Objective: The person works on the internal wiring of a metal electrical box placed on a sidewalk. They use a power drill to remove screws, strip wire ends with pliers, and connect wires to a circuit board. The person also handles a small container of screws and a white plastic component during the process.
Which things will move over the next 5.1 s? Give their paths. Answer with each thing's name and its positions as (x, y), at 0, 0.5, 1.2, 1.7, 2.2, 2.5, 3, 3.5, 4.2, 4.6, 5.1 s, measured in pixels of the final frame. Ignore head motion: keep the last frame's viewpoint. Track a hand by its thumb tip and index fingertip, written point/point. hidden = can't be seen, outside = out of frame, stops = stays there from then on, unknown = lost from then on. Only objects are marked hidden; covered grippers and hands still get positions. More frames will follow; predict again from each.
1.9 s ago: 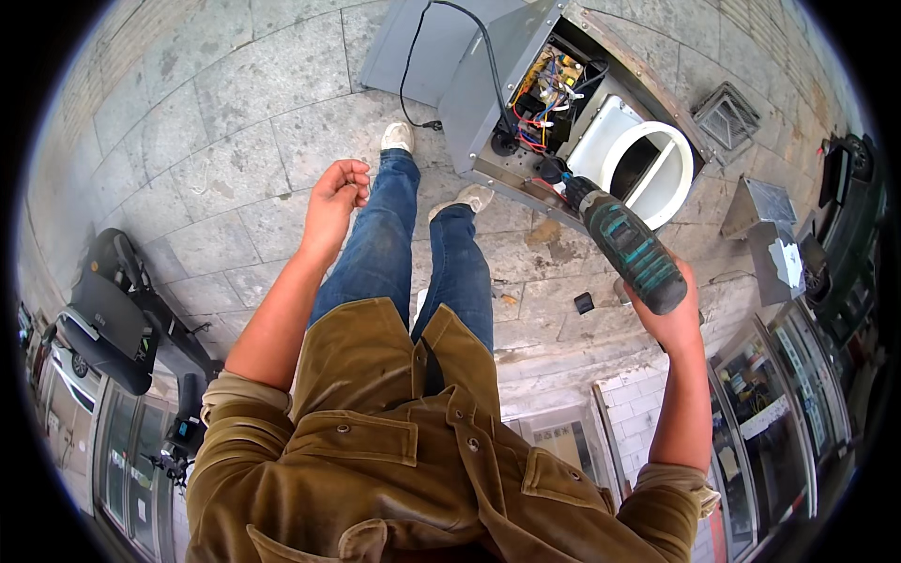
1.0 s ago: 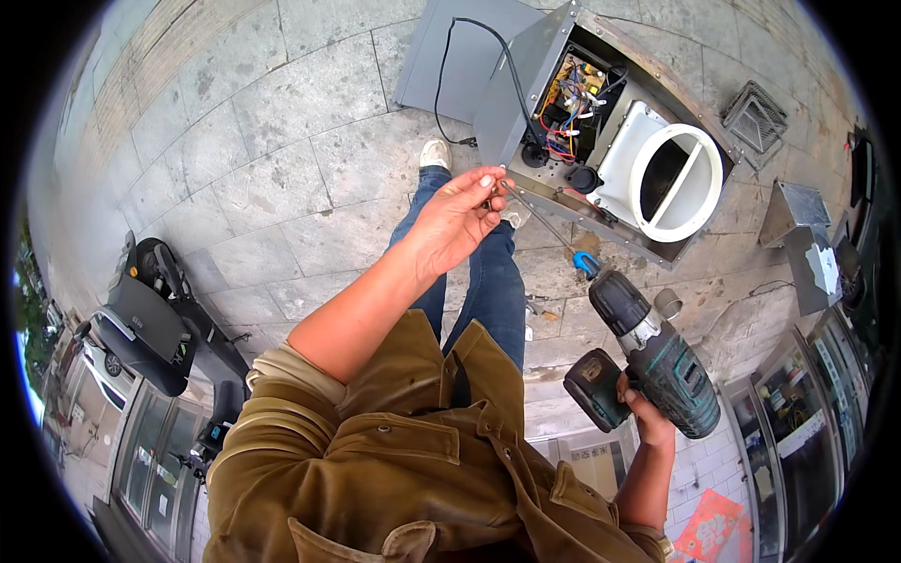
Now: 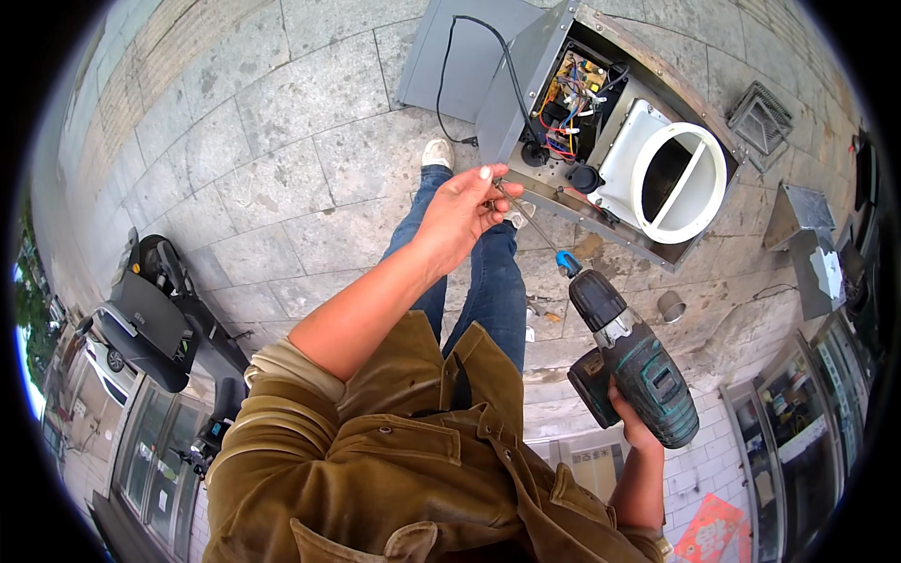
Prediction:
teal and black cordless drill: (636, 366) (622, 285) (615, 256) (601, 251) (595, 276) (652, 376) (669, 362) (684, 349) (604, 343) (675, 311) (677, 199)
left hand: (483, 165)/(504, 171) (417, 167)/(448, 174) (413, 170)/(440, 176) (416, 184)/(431, 175) (403, 175)/(411, 164) (399, 153)/(415, 151) (531, 126)/(539, 123) (616, 108)/(630, 127) (525, 8)/(527, 36) (549, 59)/(544, 60) (558, 84)/(557, 68)
right hand: (606, 398)/(617, 375) (604, 322)/(614, 299) (611, 284)/(623, 262) (605, 281)/(623, 252) (601, 307)/(614, 270) (617, 404)/(630, 380) (632, 394)/(644, 363) (655, 374)/(660, 364) (562, 360)/(572, 341) (639, 334)/(646, 319) (658, 239)/(686, 206)

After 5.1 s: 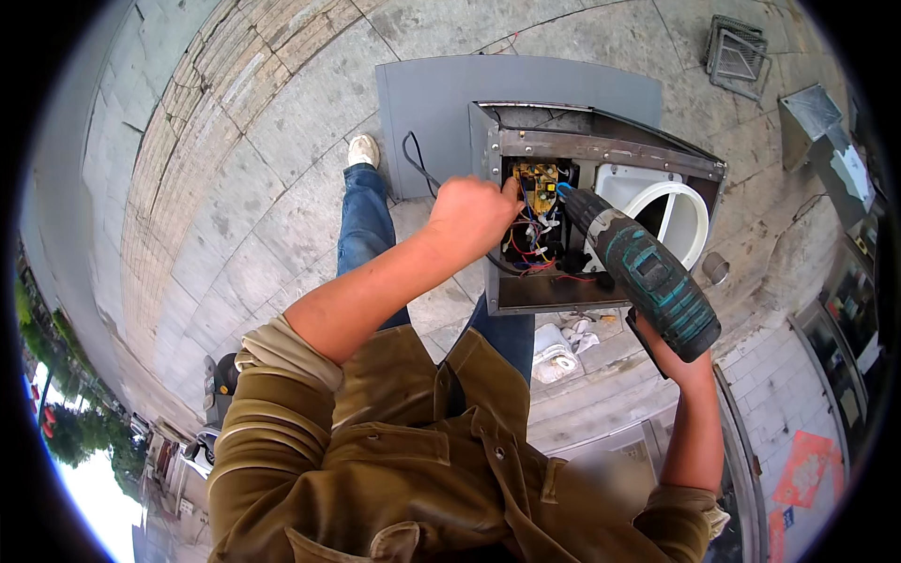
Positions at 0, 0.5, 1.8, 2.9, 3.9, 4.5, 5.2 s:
teal and black cordless drill: (648, 279) (640, 265) (706, 378) (663, 397) (679, 278) (670, 263) (671, 312)
left hand: (514, 209)/(508, 187) (509, 210)/(495, 199) (456, 180)/(469, 175) (512, 229)/(524, 223) (508, 191)/(508, 130) unknown
right hand: (634, 325)/(657, 284) (633, 311)/(648, 273) (667, 399)/(684, 372) (633, 415)/(643, 399) (660, 322)/(683, 290) (669, 289)/(680, 271) (673, 324)/(682, 293)

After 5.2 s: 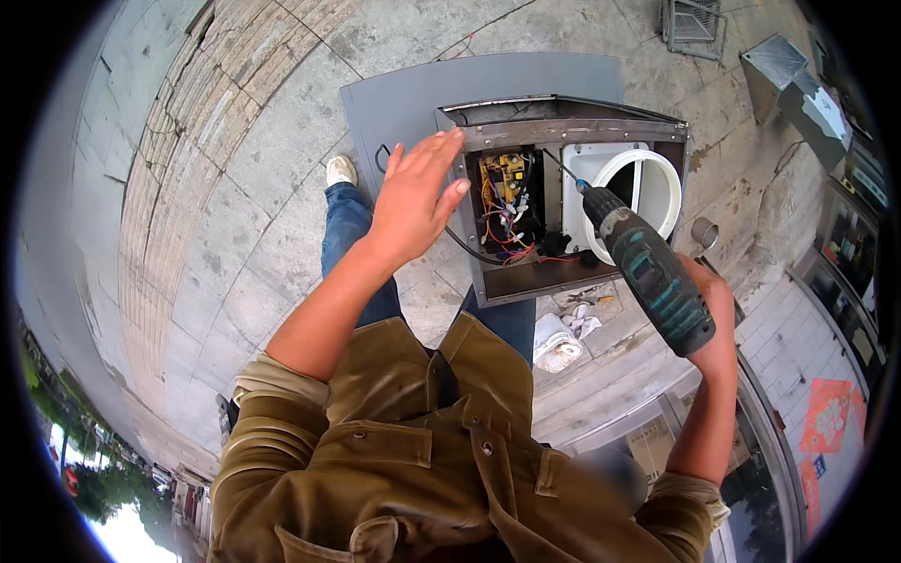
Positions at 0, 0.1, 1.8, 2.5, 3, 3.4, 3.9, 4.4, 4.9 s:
teal and black cordless drill: (650, 274) (659, 302) (530, 307) (545, 305) (573, 299) stops
black cable with white connector: hidden hidden hidden hidden hidden hidden hidden (549, 215) (553, 195)
left hand: (464, 182)/(459, 132) (468, 195)/(467, 149) (498, 211)/(522, 197) (475, 251)/(488, 236) (481, 222)/(498, 198) (489, 232)/(491, 206) (481, 224)/(491, 216) (450, 228)/(457, 223) (502, 223)/(512, 195)
right hand: (656, 287)/(659, 256) (662, 321)/(662, 296) (533, 311)/(540, 315) (528, 238)/(546, 204) (524, 224)/(528, 205) (515, 238)/(527, 217) (507, 248)/(527, 235) (515, 236)/(521, 219) (519, 221)/(526, 201)

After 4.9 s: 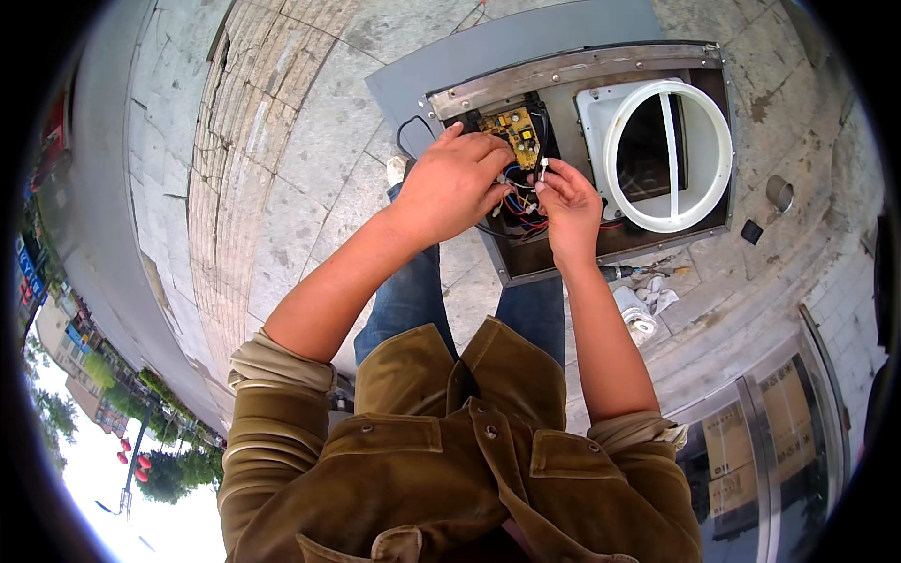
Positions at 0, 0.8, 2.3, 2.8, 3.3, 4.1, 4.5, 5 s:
black cable with white connector: (543, 148) (605, 154) (576, 117) stops
bundle of colored wires: (521, 205) (539, 214) (542, 220) (533, 219) (538, 225) (542, 219) stops
left hand: (504, 189)/(510, 156) (507, 216)/(513, 205) (523, 225)/(537, 189) (521, 224)/(527, 191) (512, 220)/(526, 196) (517, 221)/(530, 207) stops
right hand: (536, 185)/(543, 162) (578, 200)/(590, 195) (563, 195)/(583, 181) (538, 186)/(543, 177) (554, 162)/(559, 163) (556, 153)/(567, 158) (561, 155)/(568, 158) (562, 157)/(568, 161)

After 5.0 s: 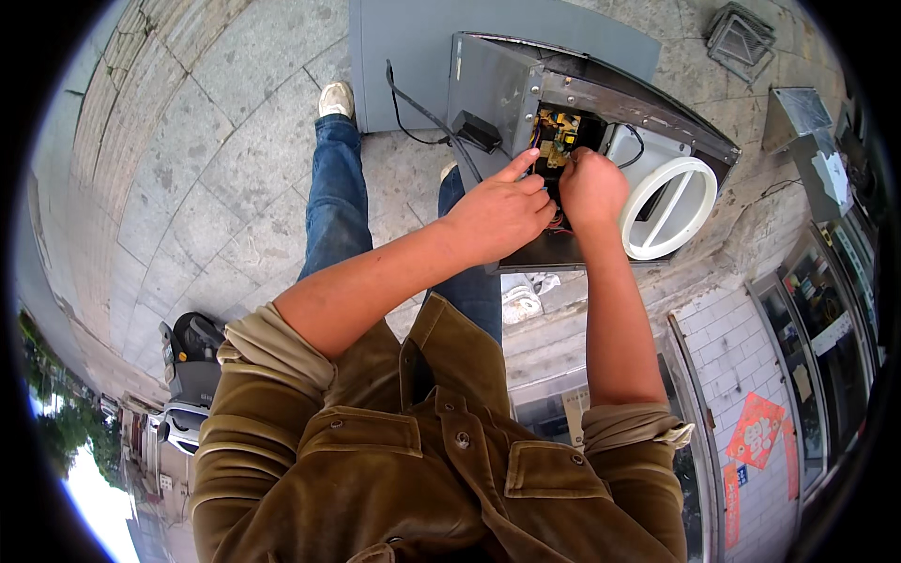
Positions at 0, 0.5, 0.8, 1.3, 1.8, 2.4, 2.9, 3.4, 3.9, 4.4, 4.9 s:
black cable with white connector: (641, 146) (605, 174) (598, 174) (582, 233) (562, 238) (570, 239) (552, 234) (548, 229) (557, 192) (561, 186) (564, 186)
bundle of colored wires: (556, 221) (558, 218) (552, 220) (544, 213) (555, 212) (552, 213) (552, 213) (552, 213) (529, 184) stops
left hand: (530, 218)/(540, 211) (523, 218)/(540, 207) (514, 217)/(539, 203) (514, 214)/(534, 199) (541, 207)/(557, 185) (545, 167)/(557, 159) (537, 185)/(540, 177) (525, 212)/(529, 195) (514, 225)/(518, 223) stops
right hand: (573, 164)/(576, 169) (622, 148)/(627, 130) (612, 146)/(610, 133) (593, 208)/(595, 202) (572, 220)/(578, 214) (563, 220)/(577, 216) (563, 219)/(571, 218) (565, 210)/(572, 205) (563, 195)/(570, 191) stops

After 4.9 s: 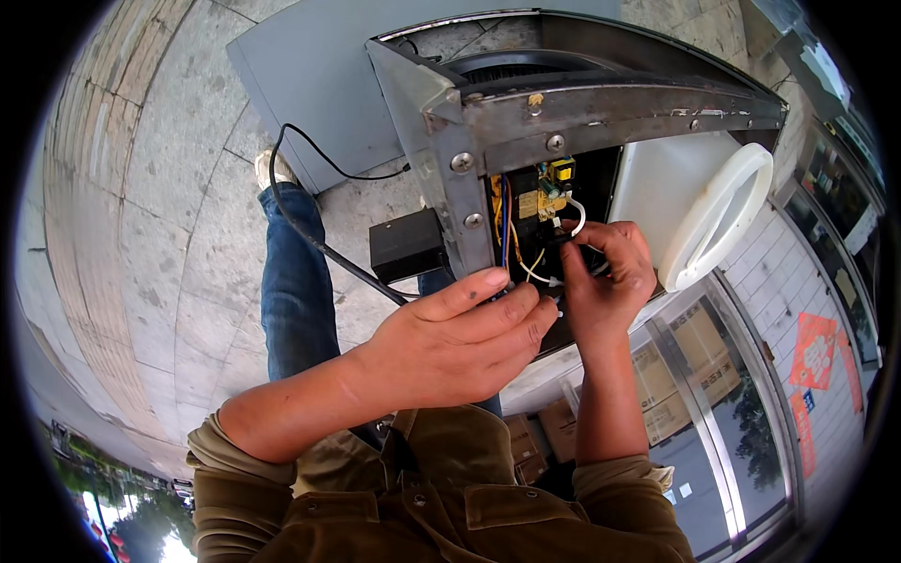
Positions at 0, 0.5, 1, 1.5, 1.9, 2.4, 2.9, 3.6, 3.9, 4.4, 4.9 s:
black cable with white connector: (574, 242) (567, 241) (564, 244) (570, 239) (568, 235) (576, 240) (573, 237) (599, 245) (627, 271) (633, 294) (633, 294)
bundle of colored wires: (527, 267) (529, 265) (529, 266) (531, 262) (531, 263) (531, 267) (529, 267) (533, 271) (529, 290) (529, 290) (517, 296)
left hand: (513, 328)/(521, 328) (515, 331)/(521, 329) (515, 331)/(527, 326) (516, 330)/(523, 326) (516, 336)/(532, 322) (515, 337)/(528, 326) (517, 331)/(526, 326) (509, 331)/(521, 328) (488, 363)/(516, 356) (514, 323)/(530, 260) (503, 323)/(501, 247)
right hand: (571, 244)/(575, 238) (573, 239)/(582, 236) (564, 244)/(573, 236) (572, 241)/(587, 230) (571, 243)/(585, 226) (570, 242)/(584, 212) (567, 242)/(581, 200) (570, 238)/(598, 203) (596, 290)/(623, 256) (545, 337)/(566, 302) (521, 323)/(568, 274)

